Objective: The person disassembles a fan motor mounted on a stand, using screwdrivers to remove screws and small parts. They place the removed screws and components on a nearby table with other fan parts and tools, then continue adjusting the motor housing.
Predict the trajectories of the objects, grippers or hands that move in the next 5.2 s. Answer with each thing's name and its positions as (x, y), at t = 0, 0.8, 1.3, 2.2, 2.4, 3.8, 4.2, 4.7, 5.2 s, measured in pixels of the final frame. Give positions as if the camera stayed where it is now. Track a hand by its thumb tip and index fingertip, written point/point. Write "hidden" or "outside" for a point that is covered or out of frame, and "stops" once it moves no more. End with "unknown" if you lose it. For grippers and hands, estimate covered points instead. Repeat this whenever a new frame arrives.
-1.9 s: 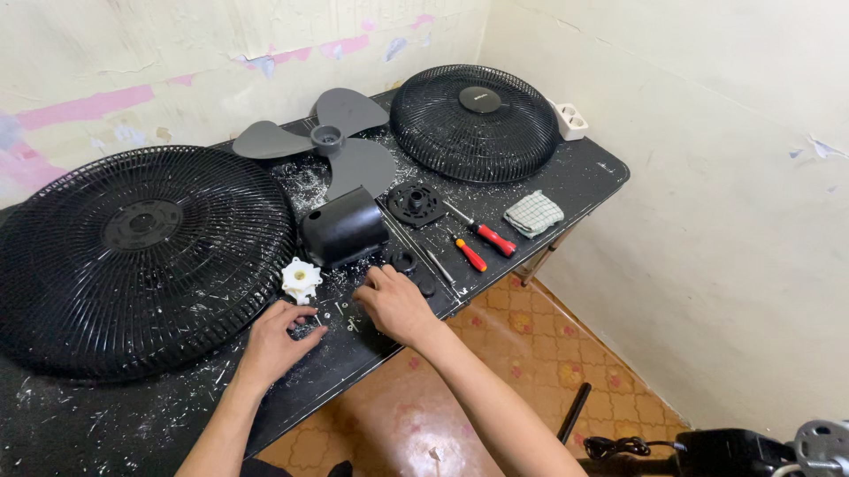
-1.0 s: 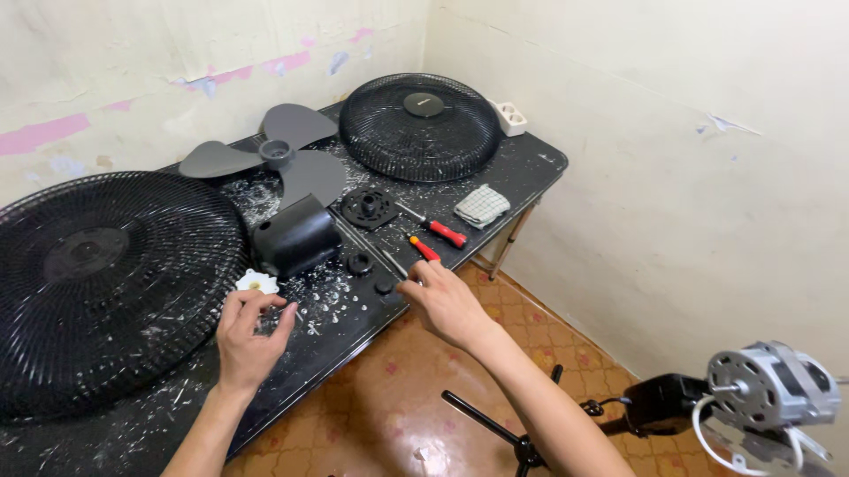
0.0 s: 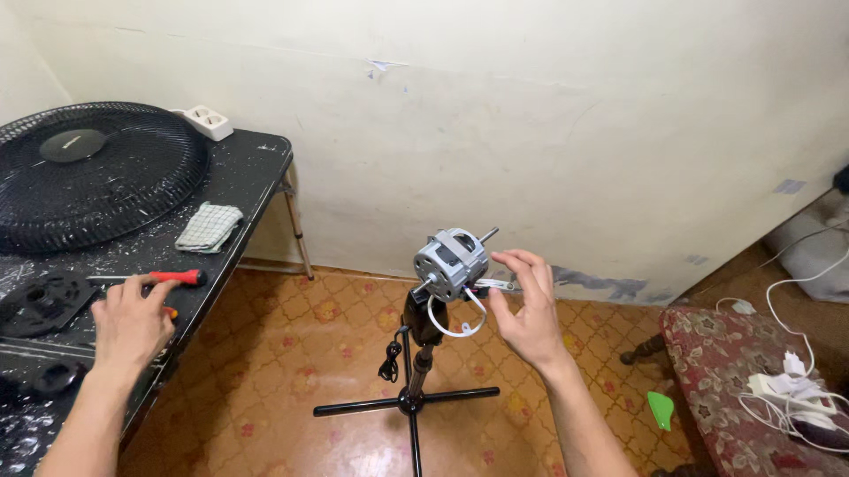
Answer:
silver fan motor on black stand: (451, 262) (436, 259) (445, 238) (398, 238) (399, 231) (429, 255) (433, 258) (437, 259) (438, 251)
small red and orange screwdriver: (167, 313) (167, 313) (167, 313) (167, 313) (167, 313) (157, 321) (199, 281) (437, 260) (497, 249)
left hand: (158, 312)/(174, 283) (438, 321)/(396, 282) (447, 296)/(410, 277) (410, 305)/(381, 272) (413, 293)/(380, 267) (142, 334)/(162, 310) (184, 299)/(204, 271) (398, 264)/(447, 243) (455, 260)/(452, 206)
right hand: (494, 290)/(496, 258) (462, 285)/(460, 243) (442, 274)/(467, 210) (409, 271)/(408, 209) (409, 261)/(413, 204) (444, 283)/(446, 228) (447, 288)/(451, 229) (486, 268)/(485, 236) (500, 259)/(485, 249)

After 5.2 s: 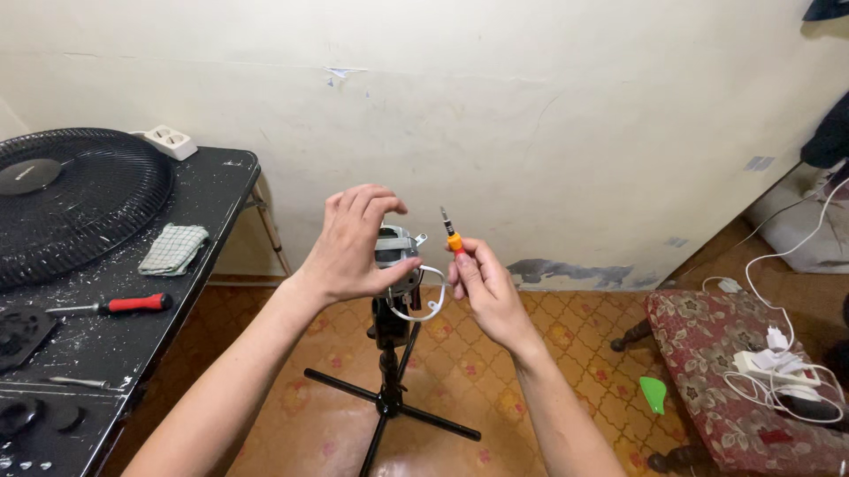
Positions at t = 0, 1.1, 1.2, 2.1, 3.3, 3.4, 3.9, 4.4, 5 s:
silver fan motor on black stand: (394, 253) (388, 226) (387, 225) (403, 233) (385, 240) (385, 240) (372, 252) (383, 246) (396, 227)
small red and orange screwdriver: (456, 246) (427, 240) (426, 241) (440, 240) (448, 250) (447, 243) (426, 247) (438, 251) (442, 249)
left hand: (413, 261)/(402, 207) (404, 235)/(403, 203) (403, 235)/(403, 203) (420, 243)/(414, 209) (391, 270)/(406, 225) (386, 273)/(404, 226) (335, 281)/(334, 218) (399, 327)/(385, 291) (405, 320)/(390, 271)
right hand: (459, 256)/(446, 248) (428, 242)/(409, 251) (428, 243)/(408, 252) (438, 239)/(437, 242) (429, 244)/(428, 242) (425, 240)/(423, 242) (412, 242)/(403, 241) (417, 241)/(412, 240) (422, 241)/(426, 233)

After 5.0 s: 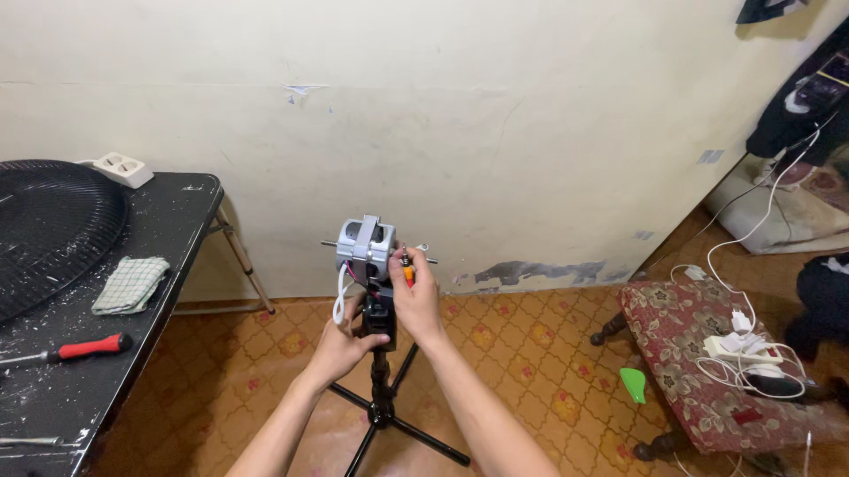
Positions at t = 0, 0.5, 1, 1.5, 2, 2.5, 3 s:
silver fan motor on black stand: (366, 246) (366, 268) (365, 272) (365, 272) (352, 259) (353, 263) (346, 261)
small red and orange screwdriver: (409, 272) (415, 272) (399, 305) (353, 289) (315, 272) (316, 267) (308, 282)
left hand: (382, 339)/(364, 290) (348, 353)/(347, 305) (397, 342)/(373, 296) (354, 297)/(359, 291) (320, 278)/(319, 271) (319, 272)/(323, 264) (305, 290)/(309, 274)
right hand: (393, 259)/(397, 250) (402, 262)/(401, 248) (418, 268)/(406, 276) (434, 250)/(422, 261) (402, 278)/(386, 278) (363, 277)/(383, 253) (356, 276)/(374, 254)

